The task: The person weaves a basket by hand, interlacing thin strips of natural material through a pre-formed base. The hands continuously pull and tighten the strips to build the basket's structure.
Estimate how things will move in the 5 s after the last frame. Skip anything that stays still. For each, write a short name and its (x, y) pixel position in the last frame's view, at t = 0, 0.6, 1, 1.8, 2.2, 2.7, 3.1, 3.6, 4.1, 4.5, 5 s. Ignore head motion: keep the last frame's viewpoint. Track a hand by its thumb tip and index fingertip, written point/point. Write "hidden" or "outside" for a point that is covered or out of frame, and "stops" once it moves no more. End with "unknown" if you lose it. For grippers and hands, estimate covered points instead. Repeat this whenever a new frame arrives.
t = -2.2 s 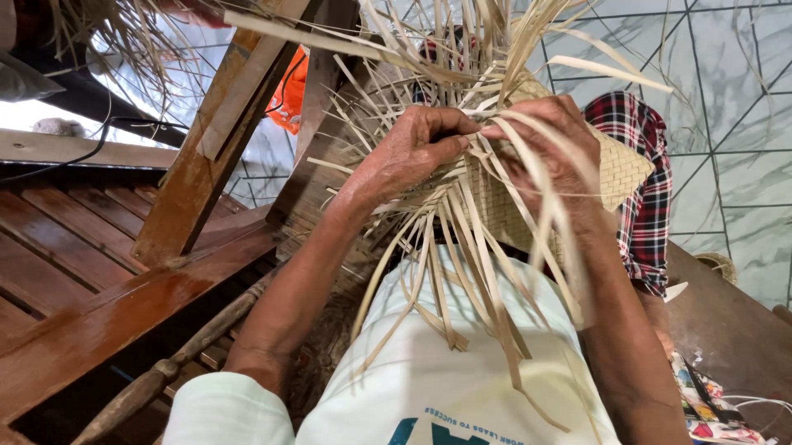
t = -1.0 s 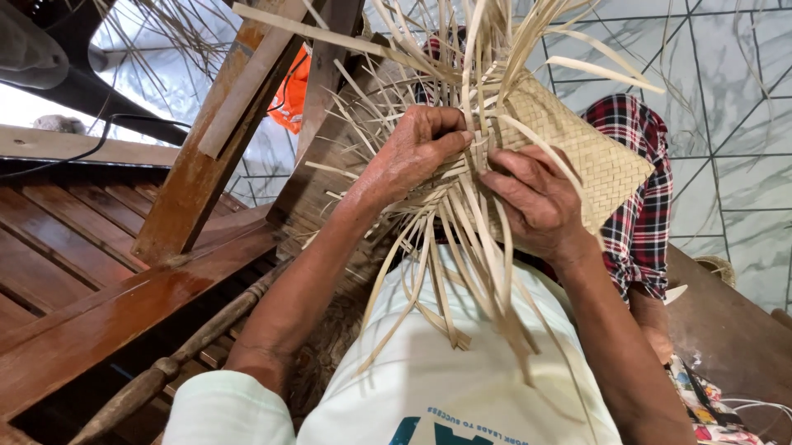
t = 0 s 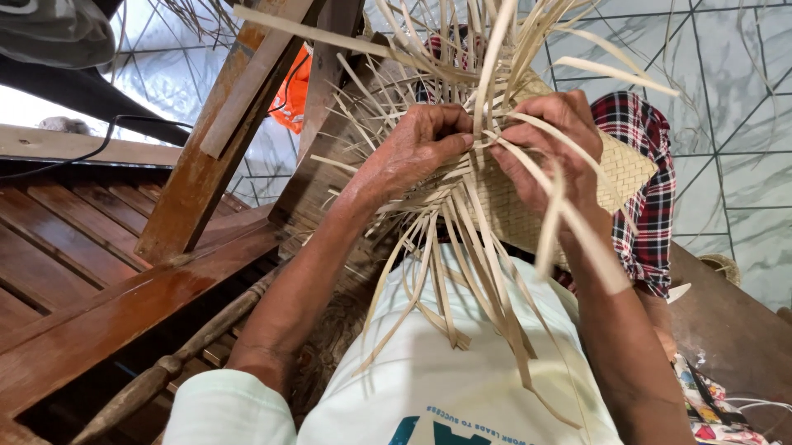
left hand: (468, 146)/(480, 148) (460, 145)/(464, 154) (464, 146)/(470, 152) (470, 141)/(451, 153) (472, 141)/(453, 153) (465, 141)/(464, 142) (470, 145)/(479, 132) (471, 145)/(478, 135) (471, 146)/(473, 141) (468, 146)/(466, 143) (462, 151)/(466, 144)
right hand: (494, 141)/(502, 137) (491, 133)/(487, 113) (475, 138)/(477, 132) (487, 123)/(489, 108) (494, 118)/(497, 113) (515, 134)/(498, 137) (499, 121)/(491, 105) (482, 171)/(487, 164) (474, 170)/(480, 172) (466, 182)/(471, 181) (482, 161)/(479, 156)

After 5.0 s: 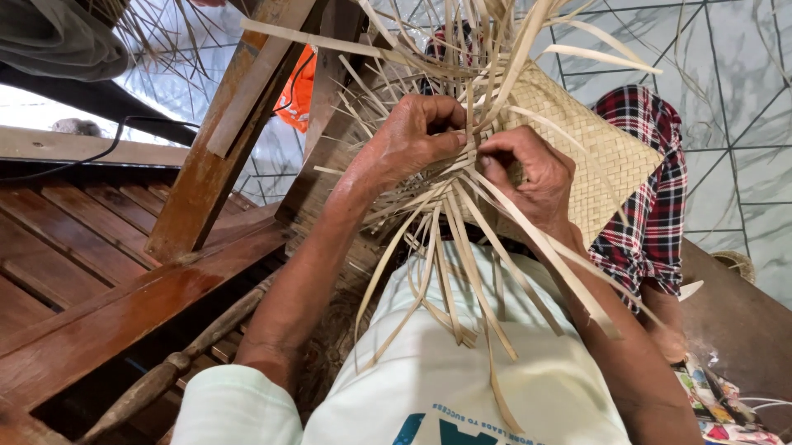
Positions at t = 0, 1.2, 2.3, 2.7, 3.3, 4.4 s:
left hand: (463, 146)/(466, 139) (478, 141)/(476, 117) (486, 132)/(484, 129) (482, 132)/(480, 128) (483, 134)/(477, 129) (488, 125)/(485, 134)
right hand: (483, 155)/(480, 151) (486, 147)/(478, 149) (502, 142)/(510, 141) (514, 122)/(515, 116) (490, 136)/(493, 115) (493, 193)/(483, 168)

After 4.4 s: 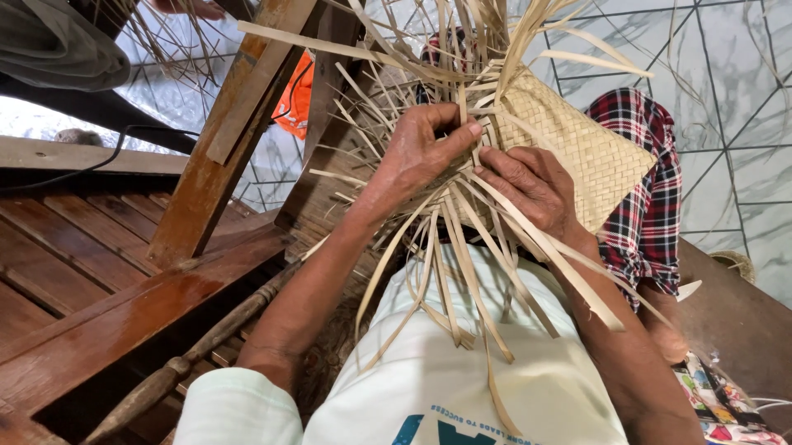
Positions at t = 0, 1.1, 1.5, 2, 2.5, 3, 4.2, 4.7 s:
left hand: (478, 129)/(476, 139) (468, 142)/(466, 152) (472, 133)/(461, 152) (473, 133)/(463, 153) (470, 125)/(460, 139) (477, 125)/(480, 121) (473, 128)/(476, 124) (463, 133)/(457, 116)
right hand: (484, 195)/(474, 171) (481, 108)/(485, 118) (476, 112)/(485, 114) (478, 174)/(480, 168) (483, 171)/(480, 171) (501, 143)/(493, 139) (492, 127)/(492, 120) (480, 136)/(476, 116)

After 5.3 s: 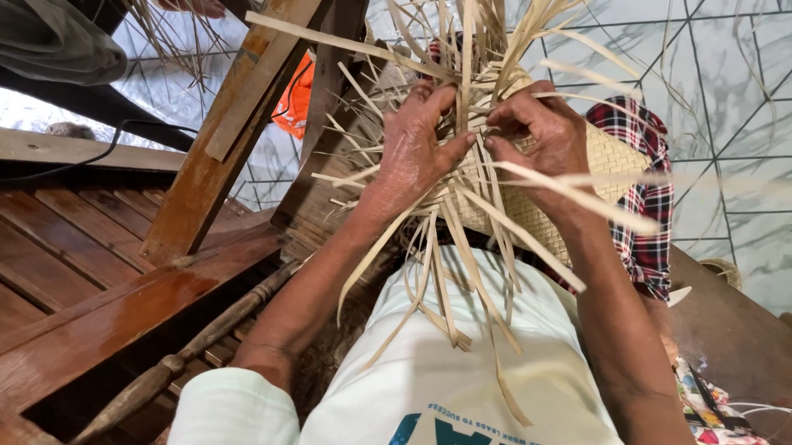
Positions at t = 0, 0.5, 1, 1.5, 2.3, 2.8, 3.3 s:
left hand: (472, 132)/(462, 101) (472, 136)/(466, 117) (468, 144)/(453, 133) (476, 142)/(467, 127) (484, 141)/(471, 148) (478, 141)/(470, 147) (478, 135)/(463, 147)
right hand: (493, 134)/(495, 126) (484, 138)/(487, 124) (480, 145)/(473, 124) (515, 107)/(521, 108) (500, 146)/(514, 118) (494, 145)/(494, 113) (494, 110)/(504, 118)

